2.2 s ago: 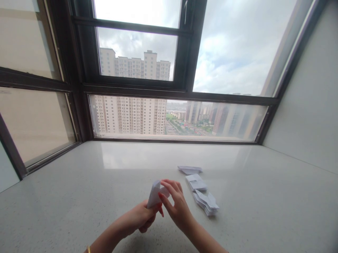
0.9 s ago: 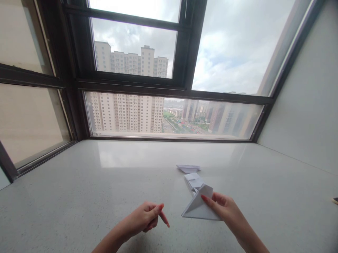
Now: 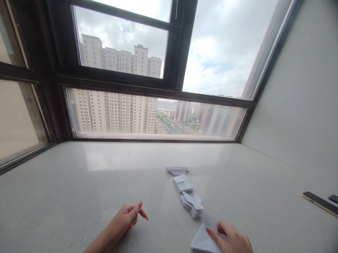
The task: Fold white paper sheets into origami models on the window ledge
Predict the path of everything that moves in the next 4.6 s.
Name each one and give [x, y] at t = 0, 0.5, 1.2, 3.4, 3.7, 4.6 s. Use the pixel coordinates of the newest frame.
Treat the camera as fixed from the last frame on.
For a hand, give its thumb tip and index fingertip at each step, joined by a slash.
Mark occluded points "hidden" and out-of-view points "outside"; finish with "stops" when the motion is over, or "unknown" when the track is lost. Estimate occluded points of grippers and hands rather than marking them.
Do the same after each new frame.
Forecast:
stack of triangular white paper planes: [207, 238] [209, 236] [215, 238] stops
right hand: [209, 227]/[217, 239] [213, 224]/[215, 207] [124, 247]/[128, 208] [139, 234]/[130, 207] stops

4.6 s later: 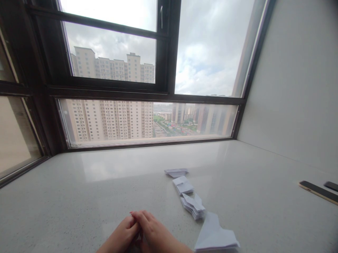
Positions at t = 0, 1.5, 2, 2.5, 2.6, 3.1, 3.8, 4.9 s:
stack of winged white origami pieces: [193, 206] [193, 206] [193, 206] [193, 206] [193, 206] [190, 206] [159, 207] [123, 218]
right hand: [141, 246]/[130, 216] [143, 243]/[130, 216] [145, 245]/[130, 216] [145, 247]/[130, 216] [146, 249]/[132, 216] outside/[191, 206] [158, 237]/[151, 198] [179, 218]/[181, 195]

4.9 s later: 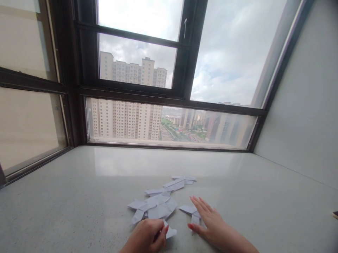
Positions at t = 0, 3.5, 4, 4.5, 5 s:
stack of winged white origami pieces: [148, 209] [148, 209] [152, 208] [156, 208] [159, 207]
left hand: [167, 228]/[162, 247] [200, 214]/[207, 213] [157, 185]/[163, 182] [155, 194]/[160, 188] [159, 220]/[155, 199]
right hand: [191, 224]/[192, 202] [153, 181]/[152, 178] [136, 220]/[129, 202] [156, 203]/[152, 183] [172, 193]/[173, 185]

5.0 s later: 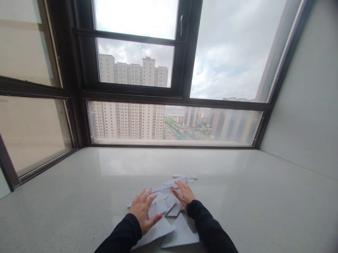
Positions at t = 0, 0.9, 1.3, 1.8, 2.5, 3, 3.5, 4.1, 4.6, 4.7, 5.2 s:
stack of triangular white paper planes: [168, 231] [169, 223] [168, 221] [164, 217] [160, 211] [159, 211] [153, 210] [112, 223] [106, 225] [105, 224] [94, 213]
stack of winged white origami pieces: [157, 205] [137, 200] [132, 201] [129, 200] [125, 201] [123, 202] [113, 204] [103, 208] [96, 211] [94, 211] [83, 210]
stack of square white origami pieces: [170, 186] [171, 198] [171, 196] [168, 195] [164, 195] [163, 197] [158, 197] [157, 208] [151, 198] [150, 198] [149, 194]
long white origami boat: [186, 179] [185, 178] [179, 184] [161, 184] [146, 182] [146, 182] [146, 182] [144, 181] [133, 183] stops
left hand: [159, 217]/[156, 197] [160, 223]/[164, 208] [164, 227]/[158, 198] [163, 226]/[157, 196] [149, 209]/[159, 198] [156, 212]/[160, 198] [147, 214]/[150, 193] [153, 219]/[152, 197] [151, 209]/[154, 195] [151, 210]/[153, 196] [147, 209]/[151, 194]
right hand: [173, 192]/[173, 184] [179, 183]/[179, 180] [176, 187]/[174, 188] [167, 202]/[169, 188] [164, 202]/[165, 190] [167, 197]/[166, 191] [163, 204]/[163, 192] [163, 201]/[159, 190] [164, 198]/[159, 191] stops

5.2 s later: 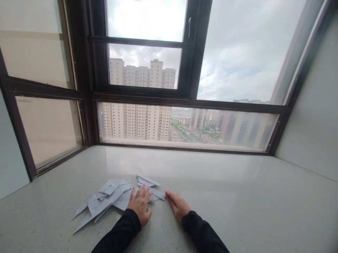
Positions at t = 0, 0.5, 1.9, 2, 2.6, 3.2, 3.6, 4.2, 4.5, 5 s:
stack of square white origami pieces: [152, 195] [132, 198] [126, 200] stops
left hand: [150, 209]/[154, 194] [158, 201]/[155, 188] [155, 210]/[156, 197] [157, 214]/[159, 199] [160, 219]/[160, 203] stops
right hand: [169, 200]/[163, 193] [169, 199]/[163, 193] [161, 210]/[162, 195] [161, 209]/[162, 195] [163, 207]/[162, 195] unknown

